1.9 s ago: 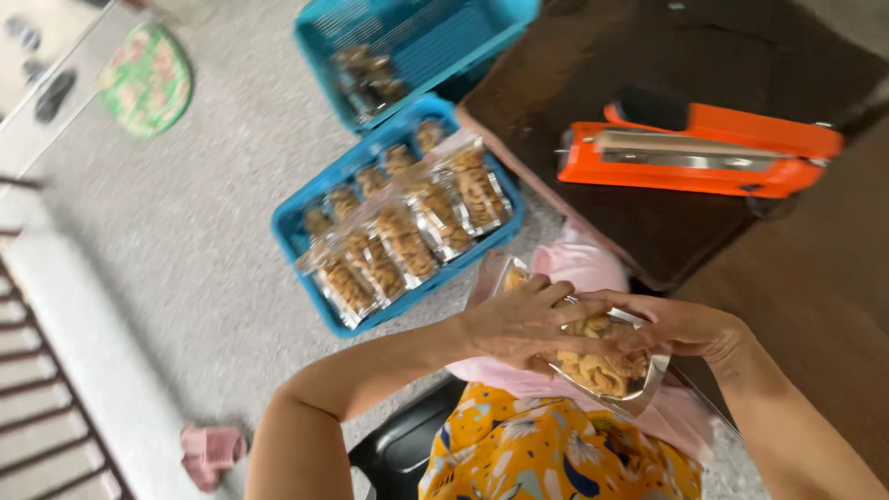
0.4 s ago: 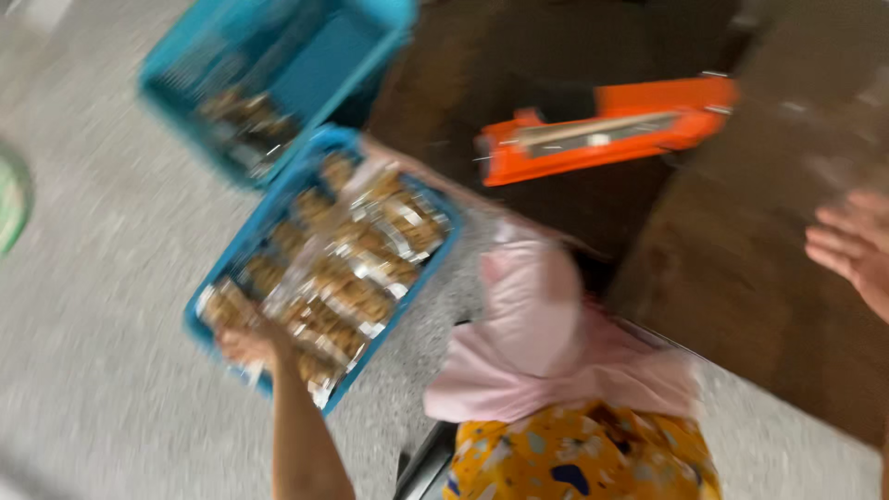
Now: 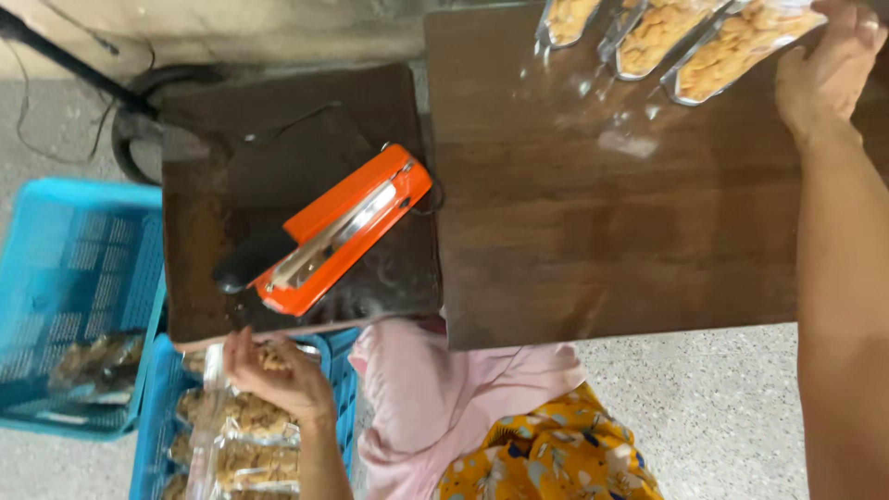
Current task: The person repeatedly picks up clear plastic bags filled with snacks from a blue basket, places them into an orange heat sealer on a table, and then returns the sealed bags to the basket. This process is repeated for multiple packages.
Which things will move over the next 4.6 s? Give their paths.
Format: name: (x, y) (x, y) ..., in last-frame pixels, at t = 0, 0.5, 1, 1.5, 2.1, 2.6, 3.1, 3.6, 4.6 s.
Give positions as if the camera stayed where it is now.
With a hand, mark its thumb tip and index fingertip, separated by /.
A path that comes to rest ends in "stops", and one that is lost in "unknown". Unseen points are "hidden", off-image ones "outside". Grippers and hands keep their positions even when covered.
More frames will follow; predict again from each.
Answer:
orange heat sealer: (340, 233) (340, 233) (340, 233) (340, 233) (371, 207) stops
clear bag of snacks: (736, 53) (729, 58) (541, 278) (451, 297) (394, 285) (383, 284) stops
left hand: (278, 336)/(248, 333) (515, 194)/(520, 160) (538, 254)/(552, 210) (358, 203)/(371, 222) (286, 182)/(274, 193) (287, 187)/(287, 205) (289, 189)/(293, 201) (294, 187)/(298, 194) (298, 187)/(299, 190)
right hand: (812, 62)/(819, 25) (796, 48)/(792, 37) (586, 234)/(575, 214) (479, 304)/(449, 260) (401, 270)/(389, 263) (390, 267)/(376, 264) stops

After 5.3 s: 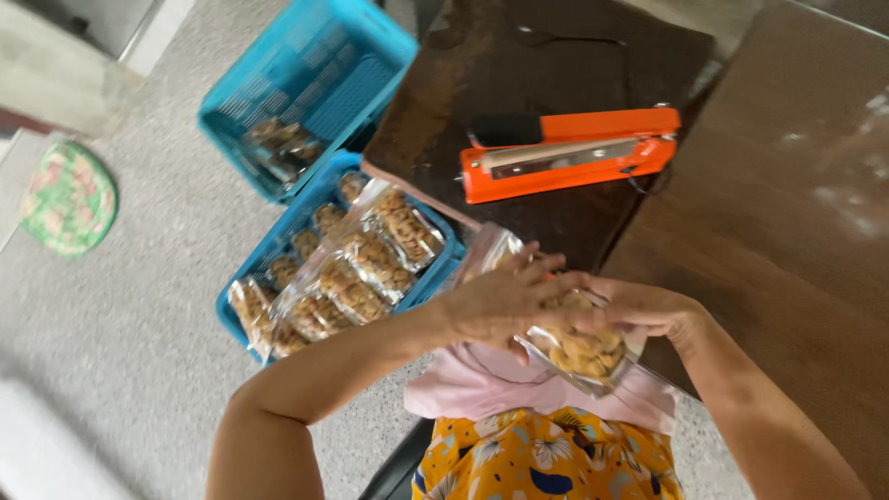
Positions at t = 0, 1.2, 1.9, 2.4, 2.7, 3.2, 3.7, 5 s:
orange heat sealer: (569, 153) (569, 153) (569, 153) (569, 153) (569, 153) (569, 153) (587, 132) (590, 134)
clear bag of snacks: (572, 333) (288, 278) (267, 261) (279, 270) stops
clear bag of snacks: outside outside outside outside outside (740, 241) (619, 215) (595, 196)
left hand: (522, 369)/(607, 319) (286, 262)/(245, 270) (291, 227)/(264, 235) (638, 168)/(665, 142) outside (707, 149)/(689, 158) (562, 45)/(545, 45) (548, 66)/(537, 75)
right hand: (586, 323)/(555, 289) (533, 229)/(522, 224) outside outside outside (739, 282)/(715, 211) (634, 217)/(614, 200) (611, 189)/(595, 178)

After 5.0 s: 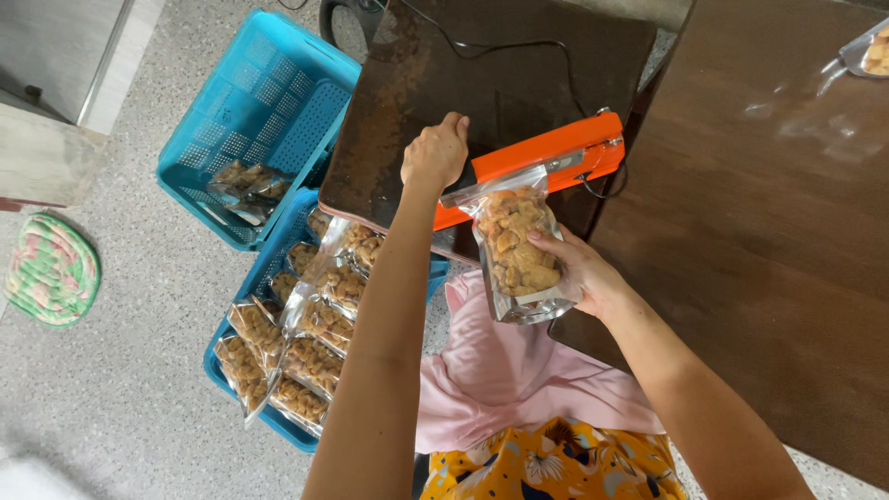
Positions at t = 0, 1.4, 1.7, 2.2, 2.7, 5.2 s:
orange heat sealer: (525, 167) (526, 167) (518, 164) (496, 171) stops
clear bag of snacks: (520, 246) (520, 246) (519, 246) (526, 387) (288, 338) (263, 300)
left hand: (463, 119)/(458, 125) (463, 122)/(460, 128) (469, 110)/(465, 100) (484, 415)/(545, 373) (315, 344)/(284, 319) (558, 209)/(575, 176)
right hand: (535, 235)/(526, 220) (536, 236)/(527, 221) (543, 252)/(529, 230) (537, 368)/(510, 333) (406, 315)/(393, 323) outside

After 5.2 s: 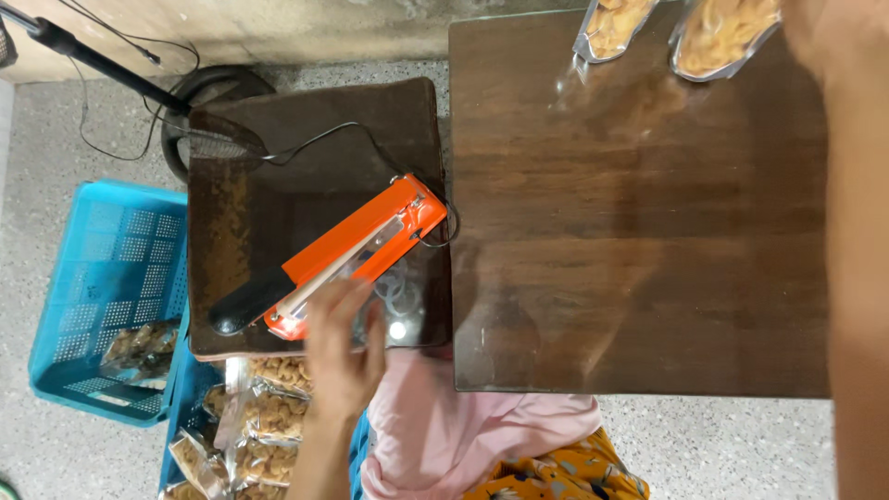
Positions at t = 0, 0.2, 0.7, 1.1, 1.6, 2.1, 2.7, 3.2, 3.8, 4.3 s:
orange heat sealer: (350, 257) (350, 257) (350, 257) (350, 257) (372, 246) (372, 245) (382, 243) stops
clear bag of snacks: (725, 36) (656, 122) (505, 334) (454, 331) (404, 319) stops
left hand: (379, 305)/(368, 281) (493, 263)/(481, 211) (425, 279)/(440, 269) (292, 278)/(302, 265) (277, 228)/(276, 234) (283, 235)/(284, 243) (299, 235)/(302, 240) (306, 235)/(311, 230) stops
right hand: (774, 23)/(773, 8) (710, 95)/(701, 84) (532, 294)/(514, 237) (461, 342)/(440, 302) (396, 313)/(389, 298) (390, 300)/(382, 290) (391, 308)/(383, 294) stops

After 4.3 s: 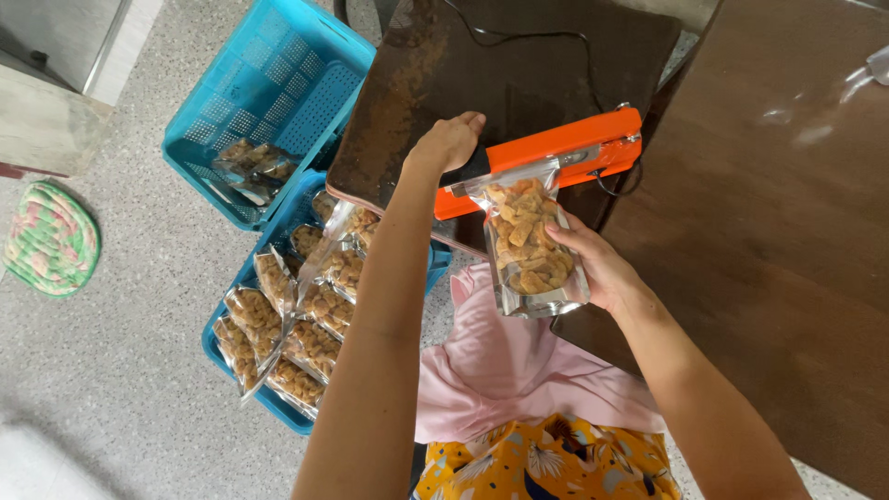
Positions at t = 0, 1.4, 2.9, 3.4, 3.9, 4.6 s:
orange heat sealer: (538, 157) (512, 156) stops
clear bag of snacks: (528, 239) (400, 326) (294, 243) stops
clear bag of snacks: (881, 65) (881, 65) (881, 65) (881, 65) (793, 148) (640, 291)
left hand: (479, 117)/(478, 114) (401, 342)/(371, 281) (246, 263)/(233, 287) (258, 245)/(241, 251) (265, 163)/(255, 147) (657, 240)/(659, 236)
right hand: (551, 229)/(537, 205) (510, 277)/(478, 256) unknown

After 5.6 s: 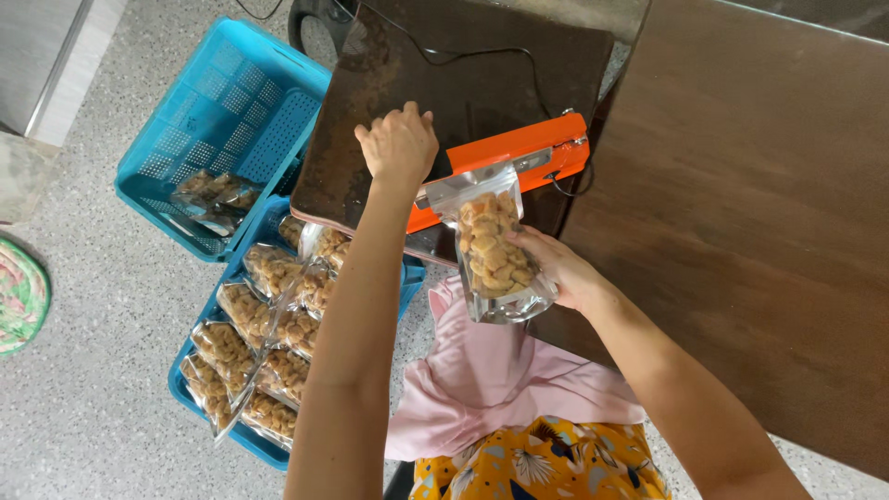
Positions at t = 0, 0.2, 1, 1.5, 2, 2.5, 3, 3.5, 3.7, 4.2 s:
clear bag of snacks: (493, 244) (495, 243) (494, 249) (495, 248) (496, 248) (495, 249) (496, 261) (502, 408) (386, 354) (274, 232)
left hand: (427, 116)/(414, 126) (430, 121)/(419, 135) (430, 127)/(427, 141) (431, 127)/(430, 140) (430, 128)/(430, 140) (429, 127)/(428, 140) (435, 128)/(440, 104) (460, 455)/(501, 386) (376, 397)/(360, 327) (276, 221)/(246, 235)
right hand: (512, 235)/(501, 233) (511, 232)/(497, 230) (509, 238)/(495, 230) (511, 237)/(496, 230) (511, 239)/(495, 231) (517, 248)/(499, 234) (526, 286)/(506, 257) (504, 384)/(473, 347) (467, 299)/(436, 296) (470, 280)/(454, 271)

